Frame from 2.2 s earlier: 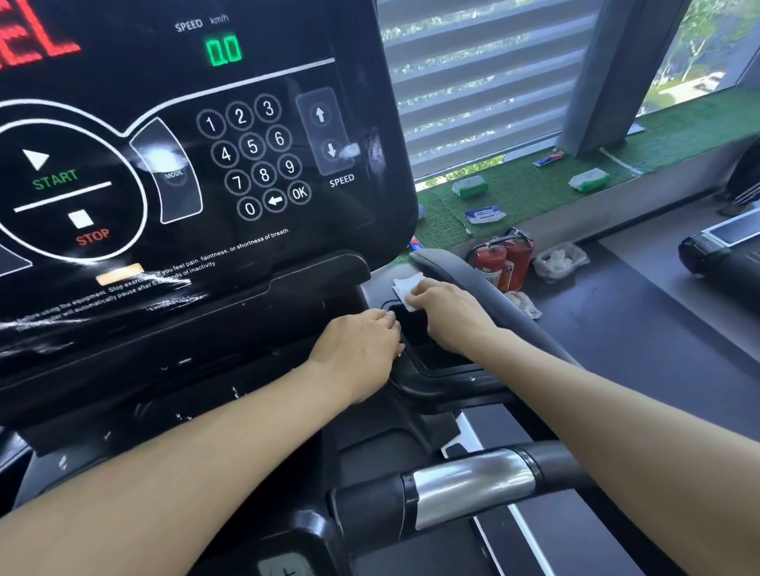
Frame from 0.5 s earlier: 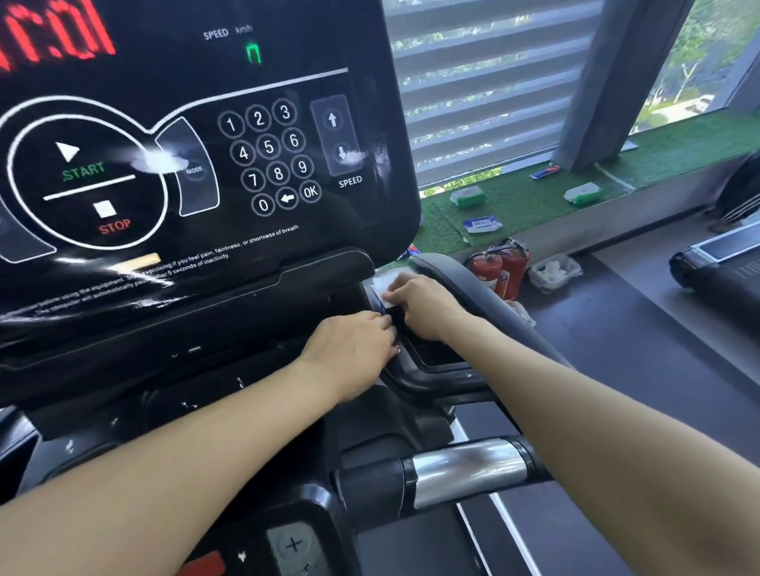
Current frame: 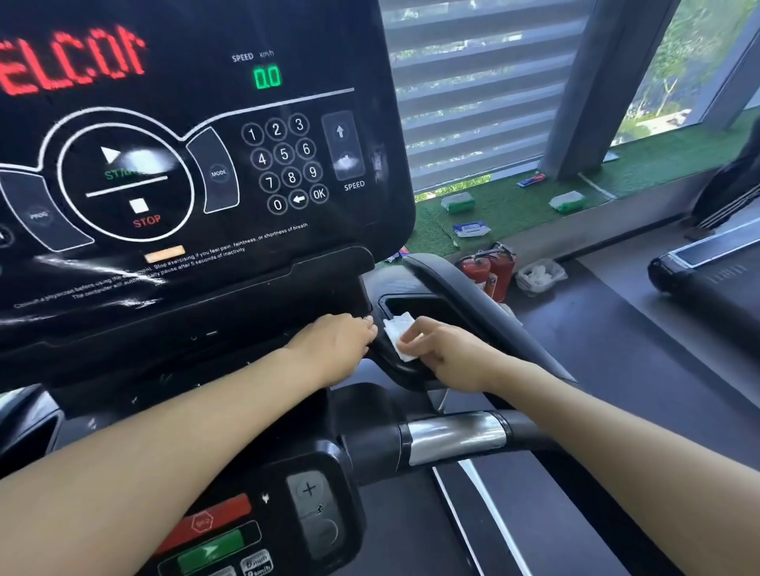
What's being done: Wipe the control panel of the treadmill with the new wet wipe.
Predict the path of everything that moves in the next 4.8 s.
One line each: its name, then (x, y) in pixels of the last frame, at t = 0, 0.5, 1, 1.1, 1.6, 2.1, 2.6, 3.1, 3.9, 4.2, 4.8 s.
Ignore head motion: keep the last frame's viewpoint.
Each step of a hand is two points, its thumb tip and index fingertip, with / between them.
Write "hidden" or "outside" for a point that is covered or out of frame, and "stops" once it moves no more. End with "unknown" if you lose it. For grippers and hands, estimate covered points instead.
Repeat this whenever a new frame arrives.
white wet wipe: (400, 334) (404, 335) (401, 333) (392, 318) (389, 314) (419, 350) (497, 340) (484, 328) (477, 323) (497, 341) (475, 357)
left hand: (361, 337)/(373, 323) (335, 335)/(381, 314) (333, 332)/(384, 312) (335, 332)/(384, 312) (334, 333)/(378, 315) (349, 333)/(357, 335) (422, 368)/(393, 366) stops
right hand: (423, 349)/(401, 353) (427, 348)/(408, 356) (419, 342)/(408, 354) (404, 327)/(394, 337) (394, 333)/(394, 341) (434, 359)/(422, 365) (503, 348)/(498, 349) (501, 330)/(488, 332) (499, 334)/(479, 329) (522, 357)/(501, 357) (484, 363)/(469, 360)

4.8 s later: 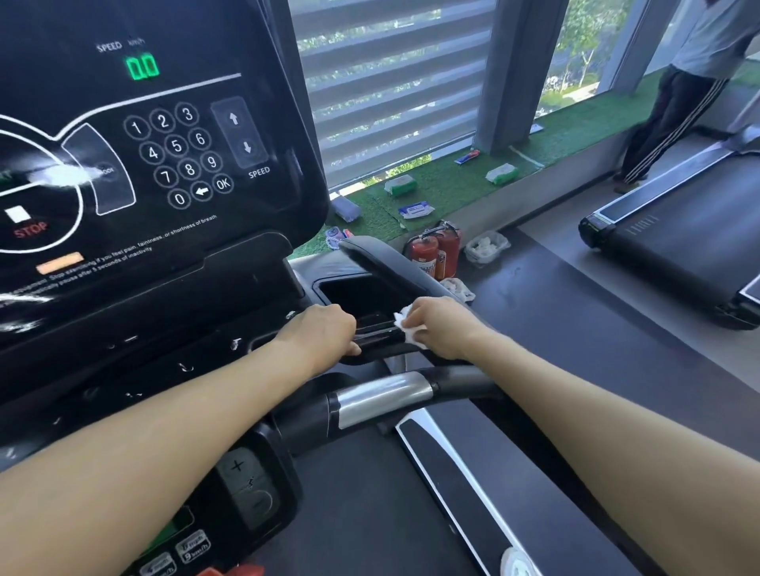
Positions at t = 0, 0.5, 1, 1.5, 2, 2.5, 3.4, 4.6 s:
white wet wipe: (407, 325) (389, 329) (364, 337) (377, 328) (372, 333) (330, 317) (285, 303) (276, 318)
left hand: (361, 341)/(335, 343) (360, 342)/(334, 342) (358, 341)/(334, 342) (360, 344)/(333, 347) (345, 345)/(340, 343) (264, 353)/(280, 327) (294, 326)/(286, 337) (284, 322)/(280, 324)
right hand: (415, 329)/(403, 329) (389, 330)/(395, 331) (366, 334)/(375, 332) (383, 330)/(369, 328) (381, 331)/(365, 329) (336, 319)/(335, 323) (327, 308)/(307, 311) (331, 327)/(319, 318)

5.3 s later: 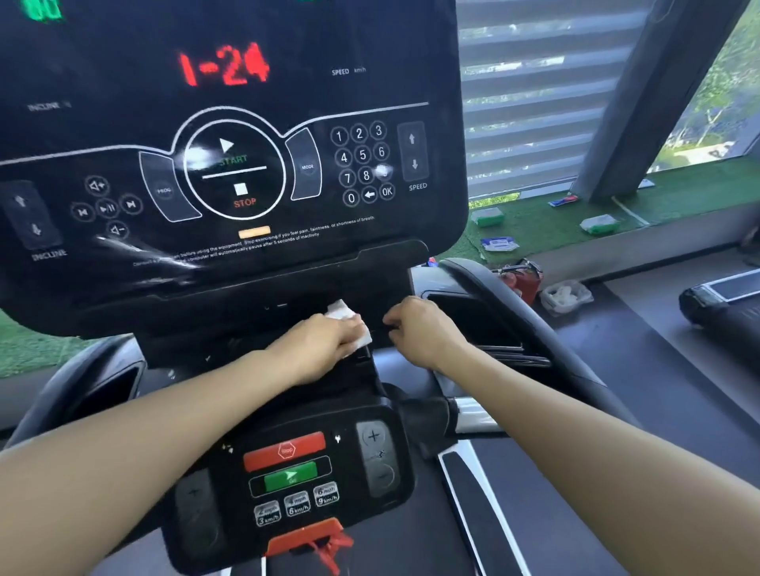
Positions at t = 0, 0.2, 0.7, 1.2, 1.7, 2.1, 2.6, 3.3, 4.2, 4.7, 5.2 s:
white wet wipe: (349, 324) (352, 328) (361, 337) (338, 347) (343, 329) (346, 310) (356, 354) (323, 358) (303, 337) (304, 337) (304, 345)
left hand: (360, 334)/(354, 342) (349, 331)/(361, 322) (364, 359)/(379, 345) (327, 363)/(350, 339) (333, 333)/(333, 341) (340, 310)/(341, 323) (358, 354)/(346, 366) (318, 385)/(330, 373) (267, 348)/(288, 347) (275, 341)/(283, 342) (294, 355)/(288, 364)
right hand: (398, 327)/(387, 325) (391, 331)/(377, 333) (395, 330)/(382, 332) (383, 337)/(370, 343) (382, 331)/(368, 339) (397, 331)/(386, 336) (390, 338)/(377, 351) (371, 337)/(360, 349) (360, 336)/(349, 332) (359, 344)/(351, 334) (358, 346)/(351, 333)

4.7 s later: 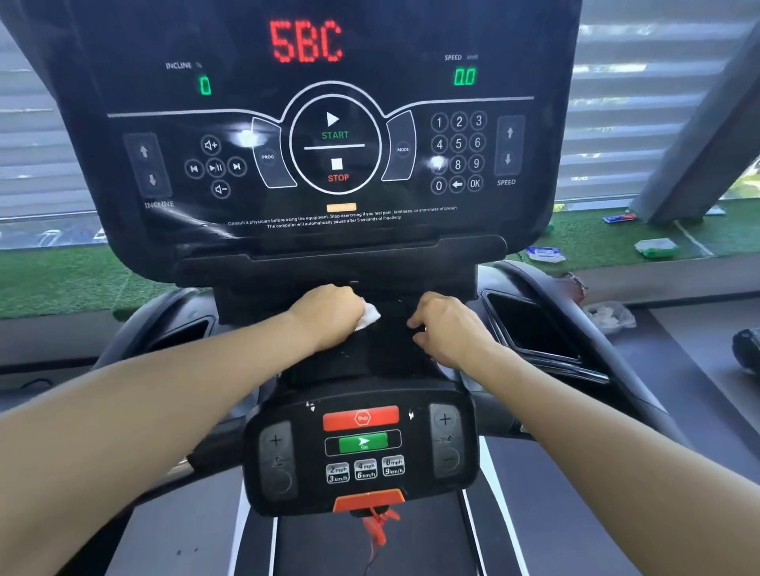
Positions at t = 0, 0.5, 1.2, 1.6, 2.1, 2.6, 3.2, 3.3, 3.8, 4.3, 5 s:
white wet wipe: (367, 316) (369, 323) (390, 338) (362, 357) (355, 358) (367, 336) (347, 330) (350, 327) (342, 336) (344, 340) (334, 321)
left hand: (338, 315)/(348, 317) (358, 332)/(353, 339) (379, 352)/(377, 355) (335, 376)/(349, 387) (327, 377)/(340, 388) (361, 350)/(362, 349) (342, 348)/(352, 346) (347, 343)/(347, 345) (335, 351)/(339, 354) (335, 355)/(339, 355) (293, 332)/(312, 334)

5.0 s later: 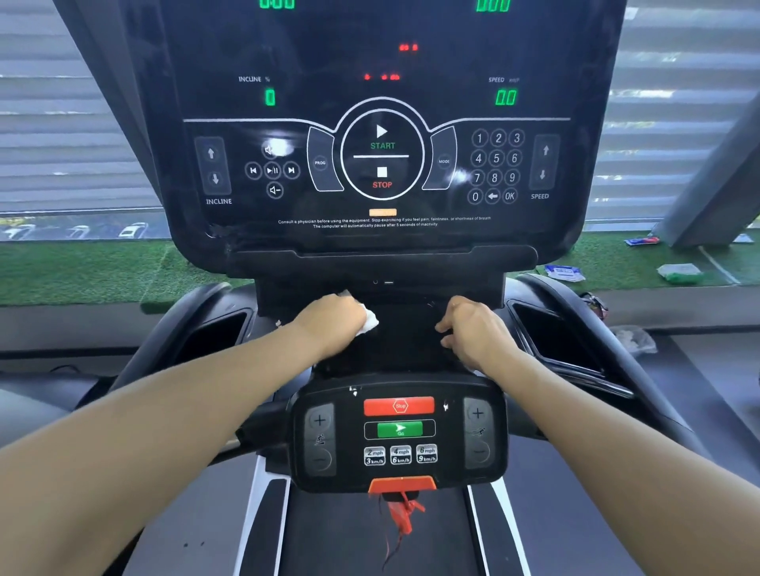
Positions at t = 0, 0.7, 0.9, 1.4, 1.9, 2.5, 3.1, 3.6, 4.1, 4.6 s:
white wet wipe: (367, 319) (364, 326) (358, 346) (374, 322) (398, 354) (344, 360) (341, 333) (335, 311) (329, 328) (288, 319)
left hand: (328, 327)/(347, 330) (337, 333)/(346, 327) (346, 342)/(339, 353) (366, 322)/(373, 322) (312, 335)/(320, 327) (304, 349)/(311, 333) (303, 350)/(310, 321) (304, 350)/(310, 318) (299, 346)/(302, 317) (266, 356)/(267, 322)
right hand: (451, 338)/(444, 328) (447, 339)/(443, 327) (448, 337)/(443, 326) (383, 336)/(379, 330) (410, 359)/(394, 350) (342, 354)/(334, 353) (341, 332)/(344, 332) (365, 320)/(345, 307) (349, 325)/(340, 320) (322, 318)/(291, 309)

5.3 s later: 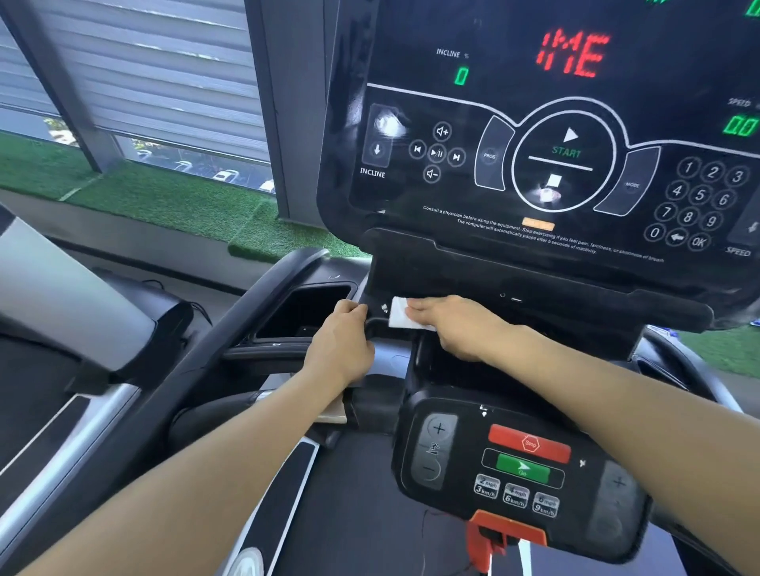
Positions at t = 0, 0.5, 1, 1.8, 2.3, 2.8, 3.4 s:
white wet wipe: (405, 314) (405, 306) (386, 305) (377, 311) (372, 322) (367, 326) (350, 328)
left hand: (363, 340)/(365, 318) (394, 310)/(402, 290) (389, 318)/(383, 311) (364, 311)/(370, 309) (372, 326)/(372, 334) (365, 339)/(357, 343) (355, 339)/(347, 346)
right hand: (444, 319)/(401, 300) (448, 322)/(409, 297) (448, 328)/(418, 308) (442, 323)/(416, 305) (442, 325)/(414, 312) (428, 323)/(405, 317) (399, 317)/(378, 320)

